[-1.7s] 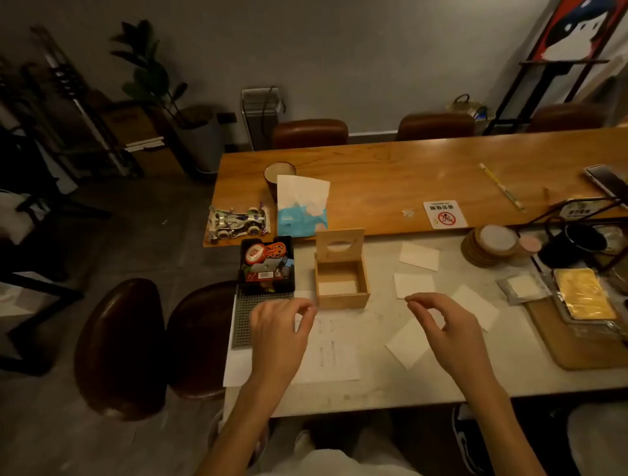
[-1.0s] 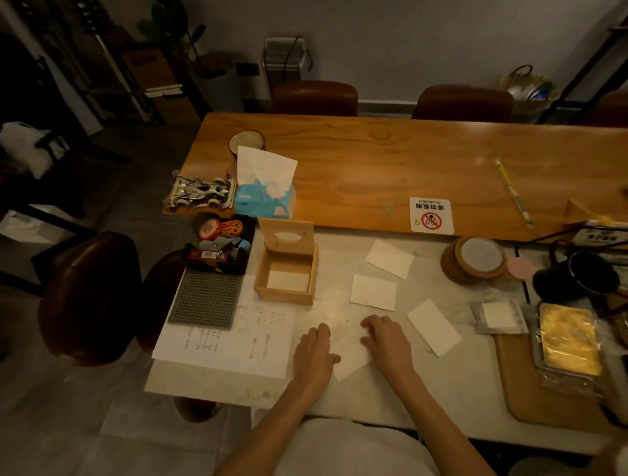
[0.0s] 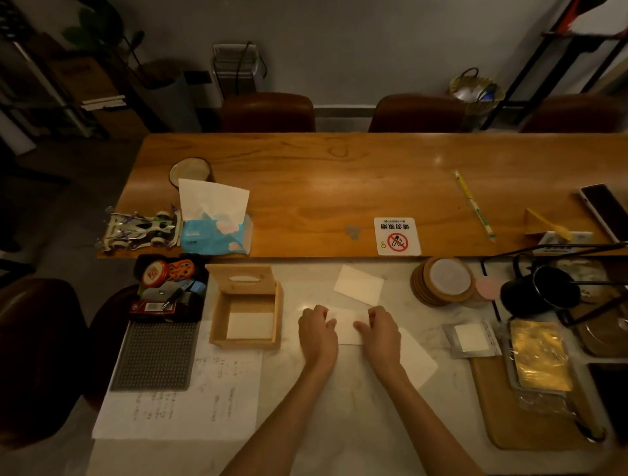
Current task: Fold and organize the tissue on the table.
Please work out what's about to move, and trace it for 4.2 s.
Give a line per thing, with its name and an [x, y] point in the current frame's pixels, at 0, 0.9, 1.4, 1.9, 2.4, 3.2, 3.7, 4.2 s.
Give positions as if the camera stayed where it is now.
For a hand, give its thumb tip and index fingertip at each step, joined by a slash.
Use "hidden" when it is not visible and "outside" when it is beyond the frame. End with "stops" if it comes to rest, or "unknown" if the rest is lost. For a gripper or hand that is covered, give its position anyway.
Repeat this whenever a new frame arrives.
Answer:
white folded tissue: [347, 326] [358, 285] [355, 303] [409, 358] [391, 348] [322, 374] [320, 386] [319, 381]
left hand: [331, 318]/[328, 314] [344, 279]/[335, 271] [343, 299]/[334, 290] [391, 345]/[386, 334] [369, 343]/[373, 333] [301, 377]/[304, 363] [313, 386]/[295, 352] [302, 382]/[309, 361]
right hand: [358, 322]/[365, 320] [370, 287]/[380, 279] [363, 302]/[374, 295] [416, 363]/[427, 356] [396, 360]/[400, 351] [335, 379]/[334, 356] [325, 384]/[343, 344] [336, 381]/[330, 364]

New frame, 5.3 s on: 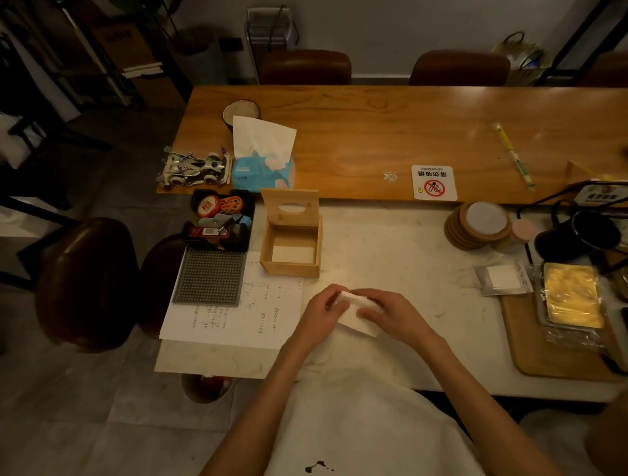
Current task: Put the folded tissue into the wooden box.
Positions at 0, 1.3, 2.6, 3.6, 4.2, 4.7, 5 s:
white folded tissue: [358, 313] [291, 256] [296, 255] [297, 256] [291, 253] stops
left hand: [347, 302]/[351, 296] [265, 255]/[266, 245] [286, 253]/[287, 241] [270, 253]/[276, 246] [270, 246]/[285, 230] [257, 200]/[273, 221] [252, 193]/[255, 213]
right hand: [358, 312]/[352, 291] [292, 247]/[292, 242] [315, 250]/[320, 246] [318, 253]/[317, 246] [308, 245]/[305, 234] [327, 215]/[323, 222] [329, 208]/[335, 226]

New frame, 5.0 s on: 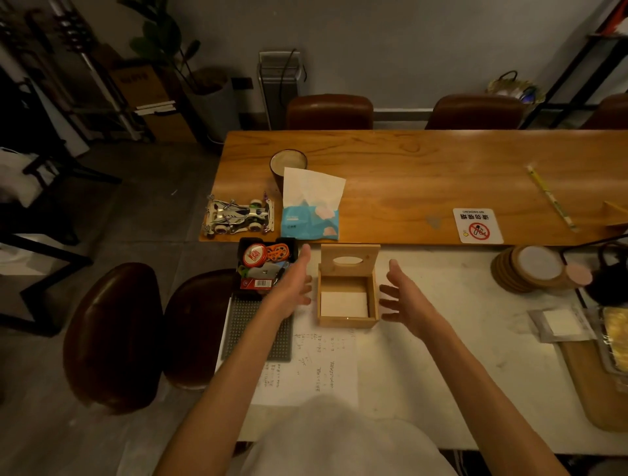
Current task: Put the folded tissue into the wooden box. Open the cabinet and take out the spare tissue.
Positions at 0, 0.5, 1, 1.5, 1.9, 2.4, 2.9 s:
left hand: [310, 246]/[306, 262] [323, 282]/[326, 278] [330, 312]/[322, 273] [327, 316]/[319, 274] [322, 399]/[305, 362] [328, 428]/[312, 390] [327, 427]/[317, 395]
right hand: [390, 260]/[388, 274] [375, 281]/[373, 282] [370, 318]/[364, 281] [370, 252]/[364, 247] [389, 389]/[402, 358] [398, 421]/[405, 387] [406, 418]/[401, 392]

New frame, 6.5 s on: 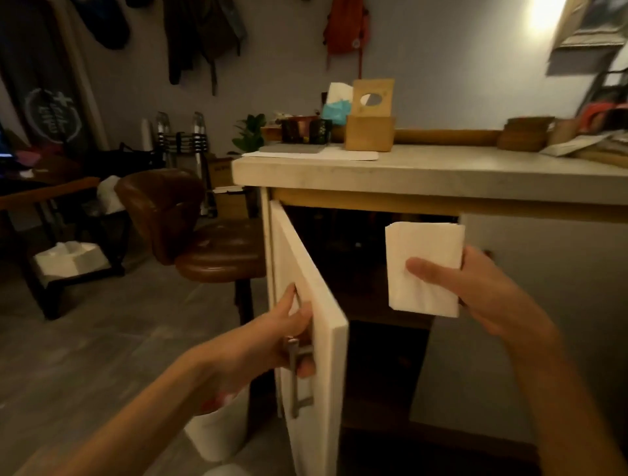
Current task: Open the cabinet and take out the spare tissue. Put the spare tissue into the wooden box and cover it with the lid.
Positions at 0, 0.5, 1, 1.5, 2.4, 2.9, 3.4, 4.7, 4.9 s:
white cabinet door: [304, 348] [352, 307] [341, 261] outside hidden hidden hidden hidden hidden
thick stack of white tissues: [425, 268] [524, 257] [490, 199] outside [374, 91] [367, 130] [368, 141] [380, 80] [371, 112]
left hand: [317, 308]/[310, 274] [436, 238]/[375, 248] [386, 231]/[386, 234] outside [360, 101]/[363, 96] [361, 136]/[349, 130] [356, 144]/[349, 135] [351, 116]/[348, 123] [350, 118]/[350, 124]
right hand: [415, 269]/[411, 242] [510, 243]/[529, 229] [480, 182]/[490, 181] outside [387, 87]/[385, 78] [369, 118]/[389, 127] [377, 139]/[387, 139] [384, 74]/[376, 78] [372, 104]/[361, 113]

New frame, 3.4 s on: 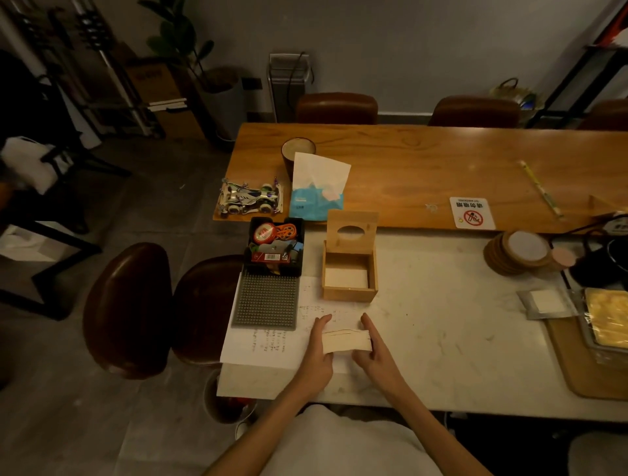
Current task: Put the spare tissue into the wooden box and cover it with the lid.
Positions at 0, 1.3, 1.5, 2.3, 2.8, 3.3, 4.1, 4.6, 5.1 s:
wooden tissue box with lid: [349, 271] [349, 273] [350, 271] [350, 272] [349, 271] [351, 271] [352, 294] [354, 321] [353, 324]
thick stack of white tissues: [346, 341] [362, 250] [350, 261] [349, 274] [344, 276] [352, 274] [353, 301] [354, 327] [352, 328]
left hand: [335, 350]/[327, 315] [327, 277]/[324, 264] [326, 280]/[325, 264] [323, 278]/[327, 267] [324, 277]/[319, 264] [333, 273]/[337, 252] [333, 306]/[334, 295] [332, 335]/[333, 315] [324, 332]/[333, 312]
right hand: [356, 352]/[366, 318] [366, 247]/[357, 227] [351, 257]/[338, 242] [346, 270]/[344, 269] [346, 276]/[349, 278] [367, 262]/[354, 256] [377, 306]/[371, 297] [373, 332]/[367, 315] [378, 327]/[368, 314]

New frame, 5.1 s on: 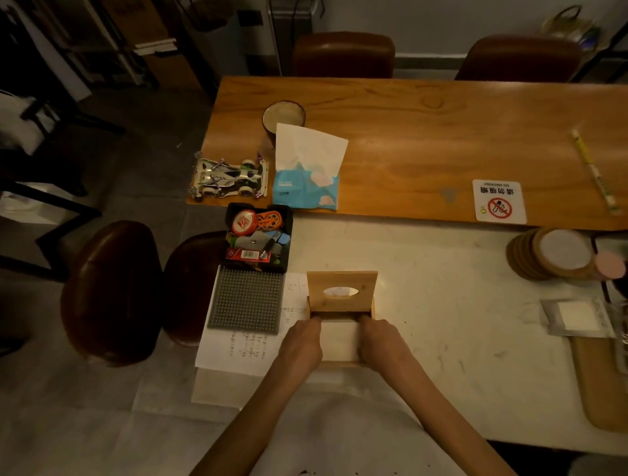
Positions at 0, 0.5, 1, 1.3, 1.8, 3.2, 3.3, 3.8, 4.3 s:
wooden tissue box with lid: [341, 334] [341, 334] [342, 333] [340, 336] [341, 343] [341, 354] [342, 350] [339, 341] [336, 335]
left hand: [306, 343]/[320, 317] [307, 344]/[317, 325] [323, 353]/[331, 311] [308, 316]/[305, 301] [317, 347]/[315, 306] [314, 303]/[321, 303] [322, 342]/[320, 308] [320, 353]/[309, 305] [318, 352]/[307, 308]
right hand: [369, 339]/[360, 321] [370, 340]/[360, 322] [362, 344]/[352, 314] [385, 318]/[376, 311] [379, 336]/[376, 316] [377, 299]/[364, 307] [369, 330]/[365, 311] [357, 327]/[357, 313] [332, 323]/[336, 323]

